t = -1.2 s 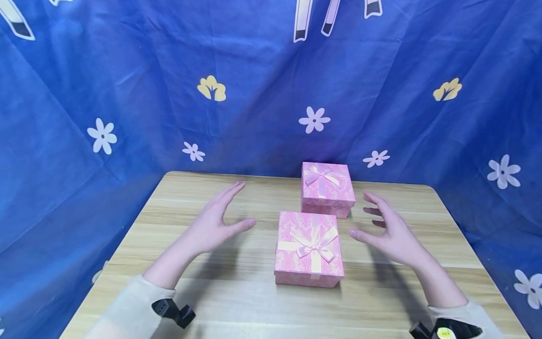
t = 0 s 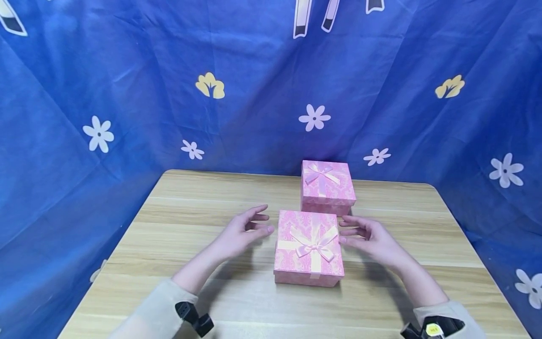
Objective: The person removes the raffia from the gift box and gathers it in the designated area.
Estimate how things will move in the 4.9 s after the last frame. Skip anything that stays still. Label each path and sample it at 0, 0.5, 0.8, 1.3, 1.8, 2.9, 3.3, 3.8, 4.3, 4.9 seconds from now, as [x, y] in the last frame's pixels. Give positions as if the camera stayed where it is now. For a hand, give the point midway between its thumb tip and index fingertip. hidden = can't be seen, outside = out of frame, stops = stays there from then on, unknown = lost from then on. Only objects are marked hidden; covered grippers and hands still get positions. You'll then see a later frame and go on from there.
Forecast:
pink gift box lid with bow: [309, 242] [309, 242] [309, 241] [308, 242] [308, 241] [309, 225] [311, 199] [310, 196] [311, 195] [309, 187]
left hand: [256, 218] [264, 226] [265, 230] [265, 234] [265, 231] [262, 216] [262, 195] [259, 186] [263, 187] [263, 191]
right hand: [327, 230] [324, 237] [325, 237] [325, 238] [326, 236] [328, 225] [330, 202] [334, 189] [330, 190] [331, 198]

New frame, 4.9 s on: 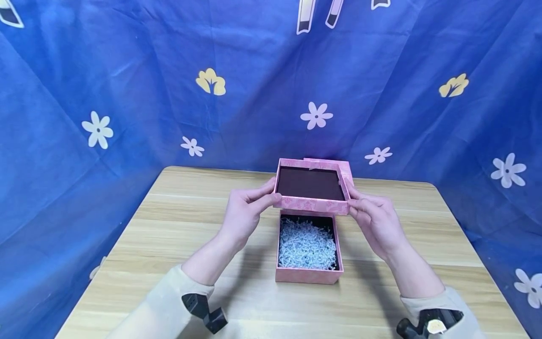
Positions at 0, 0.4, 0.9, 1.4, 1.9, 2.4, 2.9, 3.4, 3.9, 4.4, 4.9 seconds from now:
pink gift box lid with bow: [311, 186] [311, 186] [309, 190] [307, 189] [298, 186] [280, 181] [261, 182] [244, 185] [230, 188] [220, 196] [212, 203]
left hand: [265, 189] [264, 196] [264, 201] [261, 199] [253, 196] [234, 192] [215, 191] [199, 194] [184, 198] [174, 205] [165, 212]
right hand: [333, 197] [334, 197] [332, 203] [330, 204] [321, 199] [301, 193] [280, 190] [262, 193] [246, 196] [235, 205] [226, 212]

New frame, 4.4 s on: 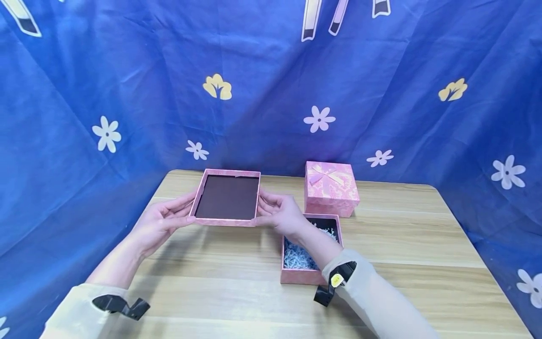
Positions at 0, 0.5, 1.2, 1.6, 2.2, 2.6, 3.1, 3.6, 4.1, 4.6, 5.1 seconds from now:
pink gift box lid with bow: [228, 197] [220, 204] [216, 217] [214, 225] [217, 234] stops
left hand: [181, 207] [172, 214] [170, 228] [167, 238] [171, 246] [163, 228] [182, 213] [218, 217] [248, 226] [274, 240] [280, 247]
right hand: [241, 207] [231, 214] [226, 225] [224, 232] [226, 238] [230, 234] [246, 223] [272, 219] [294, 221] [295, 233] [284, 246]

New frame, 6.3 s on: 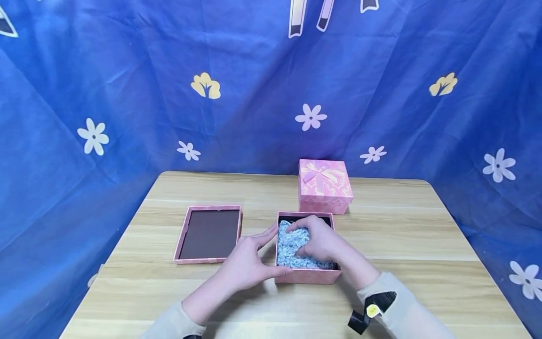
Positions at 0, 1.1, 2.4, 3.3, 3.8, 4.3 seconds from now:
bunch of light blue raffia: [302, 246] [335, 226] [371, 246] stops
left hand: [272, 247] [271, 246] [271, 246] [271, 245] [263, 217] [265, 189]
right hand: [278, 246] [319, 212] [356, 237] [351, 237] [359, 228] [361, 205]

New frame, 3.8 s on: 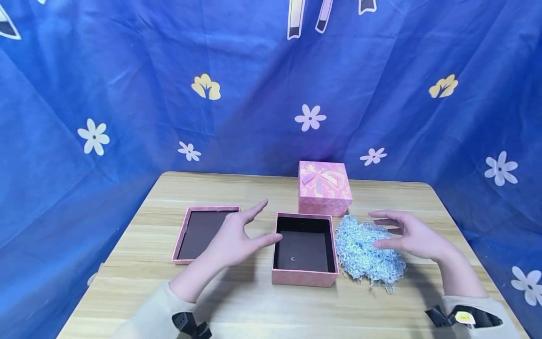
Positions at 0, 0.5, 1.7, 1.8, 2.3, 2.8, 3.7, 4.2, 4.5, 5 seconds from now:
pink gift box lid with bow: [324, 182] [324, 182] [324, 182] [324, 182] [324, 182] [324, 182] [326, 176] [327, 167] [327, 160] [328, 157]
left hand: [260, 217] [262, 189] [282, 174] [282, 174] [287, 178] [287, 178] [288, 171] [287, 163] [286, 156] [286, 143]
right hand: [357, 230] [359, 207] [336, 180] [335, 181] [333, 183] [333, 183] [338, 175] [340, 170] [339, 163] [345, 148]

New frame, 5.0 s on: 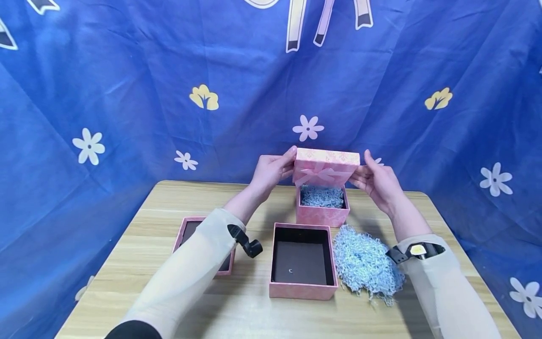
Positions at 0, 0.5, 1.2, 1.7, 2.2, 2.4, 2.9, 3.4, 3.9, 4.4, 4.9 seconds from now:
pink gift box lid with bow: [326, 167] [326, 167] [324, 164] [323, 163] [320, 167] [319, 167] [316, 165] [306, 166] [289, 169] [271, 173] [257, 177]
left hand: [284, 152] [285, 156] [284, 159] [282, 163] [279, 168] [278, 168] [275, 168] [265, 170] [248, 173] [230, 178] [217, 183]
right hand: [343, 157] [341, 158] [340, 165] [340, 170] [337, 173] [337, 173] [333, 171] [323, 172] [305, 174] [286, 178] [271, 186]

